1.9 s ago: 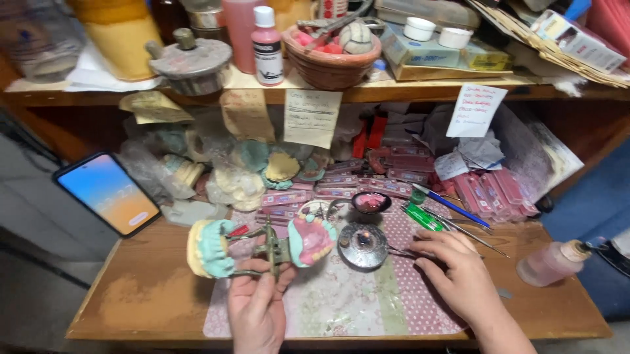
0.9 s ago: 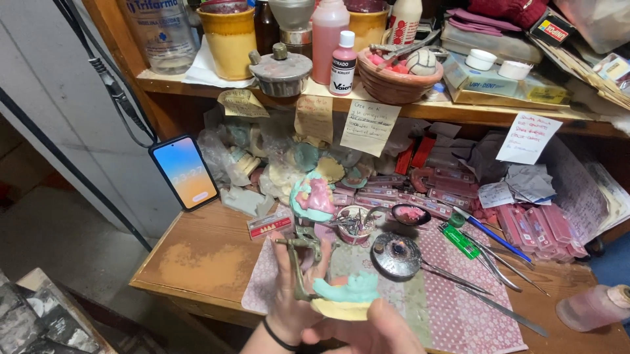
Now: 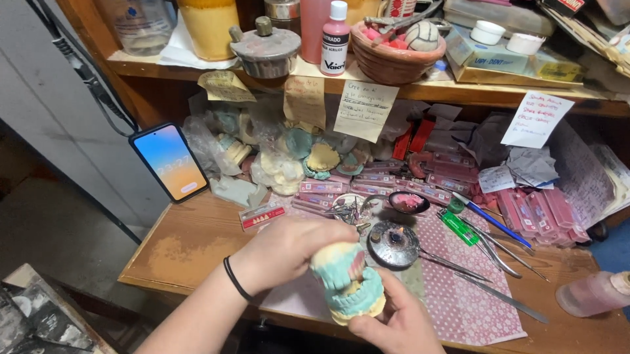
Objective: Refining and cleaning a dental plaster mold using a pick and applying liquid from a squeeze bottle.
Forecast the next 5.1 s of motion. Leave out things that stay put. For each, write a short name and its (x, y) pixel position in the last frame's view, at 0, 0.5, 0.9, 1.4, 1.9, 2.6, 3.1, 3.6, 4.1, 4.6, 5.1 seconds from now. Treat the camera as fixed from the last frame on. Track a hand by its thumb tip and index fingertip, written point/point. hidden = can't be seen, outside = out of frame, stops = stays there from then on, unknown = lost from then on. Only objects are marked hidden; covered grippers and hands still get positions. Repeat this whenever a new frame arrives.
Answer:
teal and yellow dental mold on hinged articulator: (346, 281) (352, 278) (341, 275) (347, 277) (341, 281) (342, 288) (334, 275) (342, 270) (340, 269) (334, 275) (332, 276)
translucent pink squeeze bottle: (593, 293) (593, 293) (593, 293) (472, 298) (394, 301) (399, 302) (586, 293) (595, 296) stops
double-ended metal dental pick: (510, 253) (510, 253) (510, 253) (510, 253) (510, 253) (510, 253) (510, 253) (510, 253) (510, 253) (496, 238) (455, 257)
left hand: (327, 250)/(354, 237) (349, 330)/(342, 232) (319, 291)/(332, 239) (354, 307)/(338, 240) (345, 305)/(331, 245) (352, 321)/(331, 250) (349, 312)/(322, 242) (354, 297)/(327, 239) (337, 271)/(328, 241) (340, 319)/(329, 242) (336, 321)/(327, 241)
right hand: (348, 323)/(353, 272) (345, 319)/(360, 268) (576, 302)/outside (458, 310)/(493, 280) (379, 329)/(392, 279) (391, 320)/(406, 277) (576, 295)/(608, 278) (531, 267)/(530, 265) (523, 252)/(521, 241) (518, 247)/(513, 233) (427, 267)/(430, 262)

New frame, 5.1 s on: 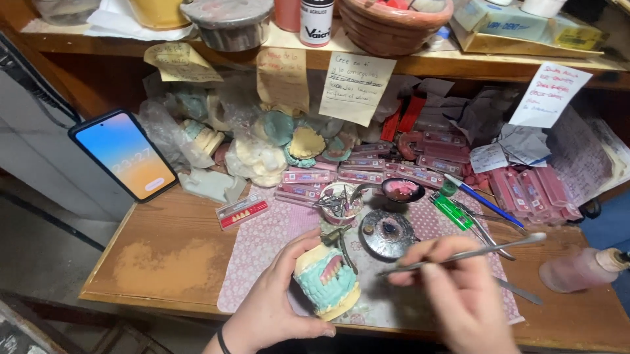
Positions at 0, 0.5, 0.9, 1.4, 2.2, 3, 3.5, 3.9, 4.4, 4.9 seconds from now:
double-ended metal dental pick: (463, 256) (438, 259) (416, 259) (413, 260) (413, 268) (408, 252) (410, 258) (409, 256) (410, 260) (414, 259)
right hand: (432, 267)/(435, 261) (381, 274)/(374, 269) (363, 269)/(373, 262) (358, 268)/(365, 264) (358, 272)/(365, 269) (356, 266)/(361, 261) (355, 268)/(362, 263) (354, 270)/(359, 266) (356, 268)/(360, 264) (361, 271)/(368, 266)

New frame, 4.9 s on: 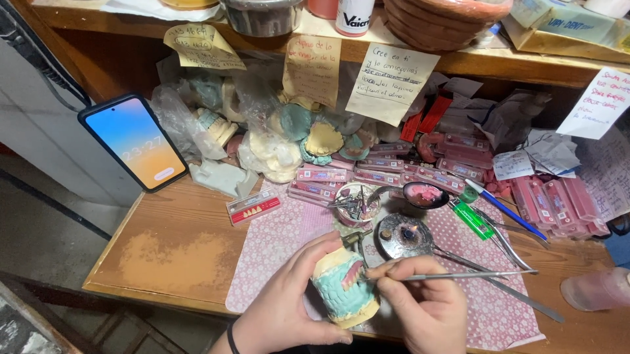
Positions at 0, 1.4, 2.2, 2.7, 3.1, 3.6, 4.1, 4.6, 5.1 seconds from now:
double-ended metal dental pick: (451, 275) (435, 278) (452, 297) (452, 290) (452, 285) (437, 278) (450, 285) (430, 282) (450, 287)
right hand: (384, 280)/(392, 276) (382, 283)/(388, 280) (377, 286)/(380, 285) (378, 281)/(382, 281) (379, 281)/(383, 281) (379, 282)/(384, 278) (375, 284)/(383, 280) (376, 286)/(383, 282) (372, 285)/(376, 283)

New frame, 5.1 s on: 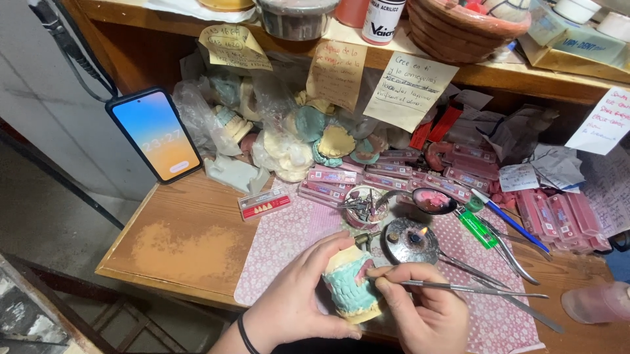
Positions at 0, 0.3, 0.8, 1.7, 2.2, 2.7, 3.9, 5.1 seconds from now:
double-ended metal dental pick: (458, 287) (457, 287) (460, 292) (462, 299) (463, 286) (462, 277) (466, 286) (466, 281)
left hand: (356, 336)/(349, 241) (357, 336)/(350, 241) (358, 335)/(350, 241) (359, 334)/(352, 241) (359, 335)/(352, 241) (360, 335)/(352, 240) (370, 329)/(355, 240) (372, 329)/(355, 241)
right hand: (381, 283)/(385, 280) (384, 285)/(387, 283) (389, 284)/(393, 282) (386, 284)/(388, 284) (390, 282)/(395, 281) (391, 277)/(395, 276) (389, 280)/(395, 278) (394, 284)/(399, 281)

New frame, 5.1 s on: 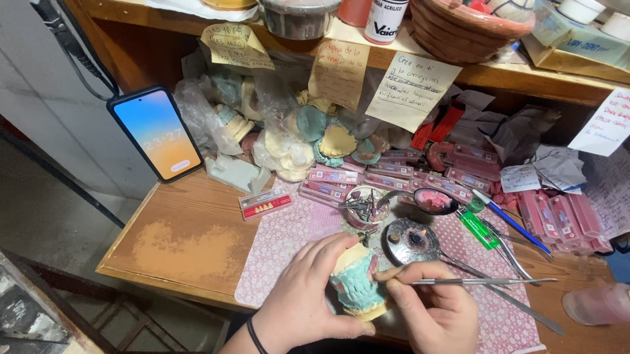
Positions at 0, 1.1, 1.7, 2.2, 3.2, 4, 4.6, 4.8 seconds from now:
teal and yellow dental mold on hinged articulator: (358, 281) (360, 282) (363, 282) (363, 281) (368, 280) (369, 286) (389, 287) (389, 281)
double-ended metal dental pick: (467, 281) (468, 284) (457, 257) (458, 254) (532, 164) (549, 184) (508, 331) (508, 333)
left hand: (371, 329)/(355, 240) (370, 327)/(358, 241) (359, 329)/(355, 238) (362, 328)/(357, 240) (362, 321)/(360, 236) (352, 324)/(362, 243) (378, 331)/(387, 240) (381, 322)/(387, 240)
right hand: (393, 284)/(399, 281) (396, 278)/(400, 277) (402, 272)/(409, 266) (400, 274)/(408, 268) (465, 192)/(478, 186) (491, 192)/(502, 192) (441, 303)/(438, 293) (427, 300)/(444, 300)

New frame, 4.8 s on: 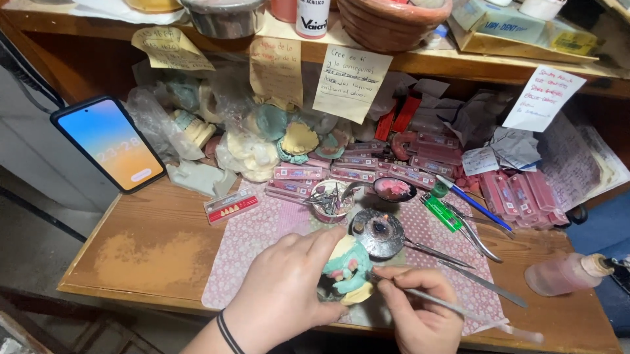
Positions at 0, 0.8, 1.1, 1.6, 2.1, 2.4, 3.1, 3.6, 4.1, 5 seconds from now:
double-ended metal dental pick: (456, 308) (443, 282) (442, 280) (445, 274) (444, 288) (443, 294) (450, 276) (445, 277) (437, 283) (442, 296)
right hand: (383, 285)/(397, 283) (373, 267)/(381, 266) (375, 265)/(379, 268) (378, 266)/(385, 266) (378, 269)/(381, 272) (381, 268)/(379, 275) (382, 267)/(390, 267) (378, 269)/(387, 269) (376, 269)/(382, 270) (377, 271)/(378, 277)

